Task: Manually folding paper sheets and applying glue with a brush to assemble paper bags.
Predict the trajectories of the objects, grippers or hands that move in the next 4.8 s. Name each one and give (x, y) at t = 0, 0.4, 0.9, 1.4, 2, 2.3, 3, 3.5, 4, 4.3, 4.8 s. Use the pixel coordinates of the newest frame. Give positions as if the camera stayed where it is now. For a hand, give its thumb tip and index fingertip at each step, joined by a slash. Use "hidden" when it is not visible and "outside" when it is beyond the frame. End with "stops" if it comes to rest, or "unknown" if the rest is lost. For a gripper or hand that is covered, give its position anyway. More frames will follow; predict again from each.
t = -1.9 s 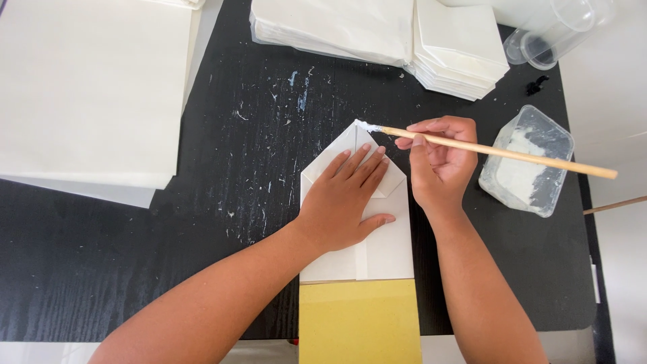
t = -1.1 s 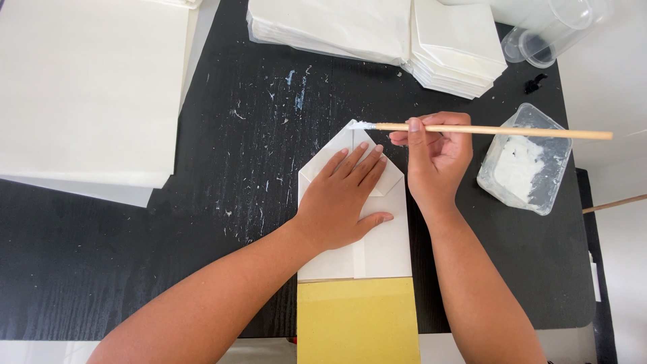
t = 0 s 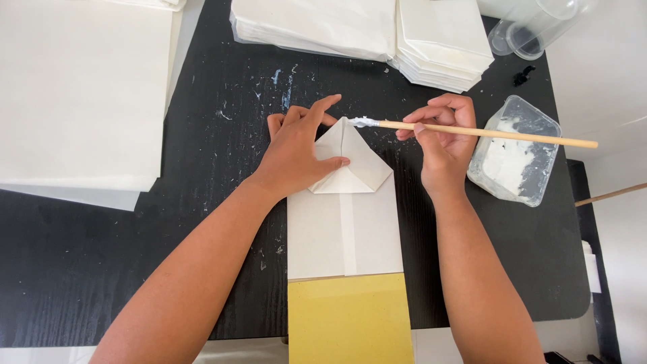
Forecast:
wooden-handled glue brush: (473, 131) (478, 129) (491, 119) (482, 106) (481, 122) (489, 121) (483, 118) (482, 121) (484, 123) (478, 123) (467, 98)
left hand: (343, 163)/(337, 97) (344, 163)/(338, 99) (345, 164)/(340, 100) (345, 164)/(343, 102) (344, 163)/(341, 101) (343, 163)/(341, 102) (345, 163)/(342, 102) (344, 163)/(343, 103) (343, 164)/(342, 104) (341, 164)/(342, 106) (341, 165)/(345, 111)
right hand: (418, 125)/(435, 106) (423, 124)/(442, 104) (435, 117)/(453, 99) (432, 106)/(446, 97) (423, 126)/(440, 97) (428, 126)/(443, 98) (426, 124)/(435, 104) (424, 123)/(433, 109) (428, 123)/(439, 108) (425, 125)/(435, 108) (438, 104)/(455, 92)

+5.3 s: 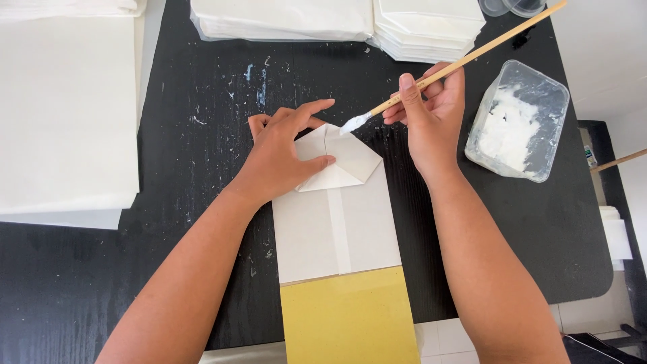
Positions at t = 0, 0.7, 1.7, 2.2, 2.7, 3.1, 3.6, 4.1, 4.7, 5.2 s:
wooden-handled glue brush: (453, 67) (442, 72) (431, 87) (433, 85) (434, 87) (471, 74) (468, 74) (458, 65) (612, 69) (579, 69)
left hand: (327, 163)/(331, 106) (327, 162)/(331, 105) (327, 165)/(325, 101) (326, 165)/(326, 101) (327, 166)/(325, 103) (327, 163)/(327, 102) (327, 163)/(327, 102) (326, 163)/(327, 102) (328, 169)/(321, 103) (327, 165)/(313, 96)
right hand: (405, 79)/(425, 75) (404, 78)/(421, 79) (398, 101)/(408, 80) (402, 98)/(413, 80) (405, 98)/(415, 82) (421, 91)/(437, 68) (414, 98)/(427, 73) (407, 79)/(425, 71) (558, 85)/(613, 56) (539, 89)/(561, 86)

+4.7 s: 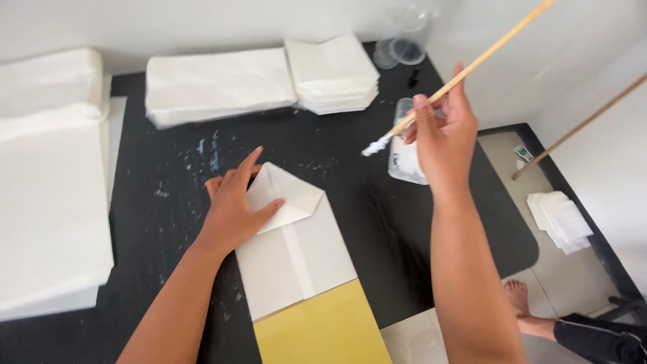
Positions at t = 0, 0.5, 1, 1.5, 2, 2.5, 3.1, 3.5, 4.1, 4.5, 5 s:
white paper bag with yellow card insert: (290, 238) (289, 237) (295, 233) (289, 230) (287, 227) (285, 227) (283, 227) (283, 224) (283, 225) (283, 224) (280, 219)
left hand: (278, 206)/(258, 153) (277, 203)/(250, 149) (279, 199)/(254, 145) (262, 201)/(242, 153) (251, 182)/(243, 143) (261, 191)/(251, 147) (265, 225)/(239, 159) (263, 222)/(246, 164) (263, 220)/(261, 185) (263, 218)/(266, 200) (258, 209)/(255, 187)
right hand: (424, 98)/(455, 69) (434, 99)/(451, 93) (364, 110)/(372, 90) (281, 208)/(276, 146) (271, 177)/(264, 143) (268, 186)/(263, 152) (279, 217)/(272, 154) (279, 211)/(271, 164) (278, 211)/(273, 191) (278, 210)/(275, 193) (278, 206)/(275, 178)

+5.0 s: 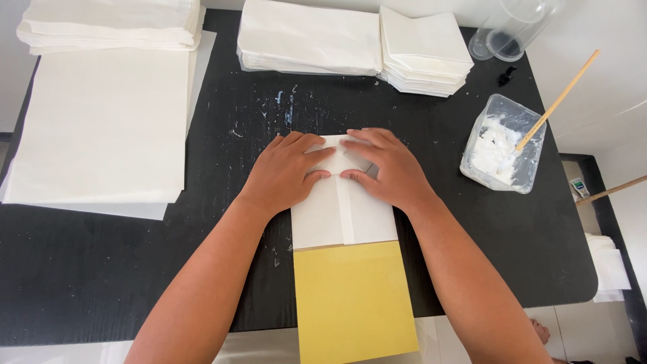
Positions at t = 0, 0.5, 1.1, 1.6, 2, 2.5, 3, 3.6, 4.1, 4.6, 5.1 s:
left hand: (326, 174)/(327, 153) (322, 170)/(323, 153) (323, 171)/(327, 157) (320, 166)/(315, 143) (321, 168)/(331, 153) (322, 166)/(314, 134) (322, 169)/(337, 155) (327, 169)/(336, 155) (328, 168)/(326, 140) (323, 168)/(315, 139) (335, 175)/(327, 135)
right hand: (343, 177)/(346, 150) (343, 171)/(348, 153) (342, 171)/(341, 163) (342, 168)/(354, 135) (343, 169)/(345, 146) (348, 167)/(353, 141) (346, 166)/(351, 144) (347, 164)/(348, 154) (349, 169)/(348, 155) (355, 167)/(355, 146) (346, 175)/(351, 137)

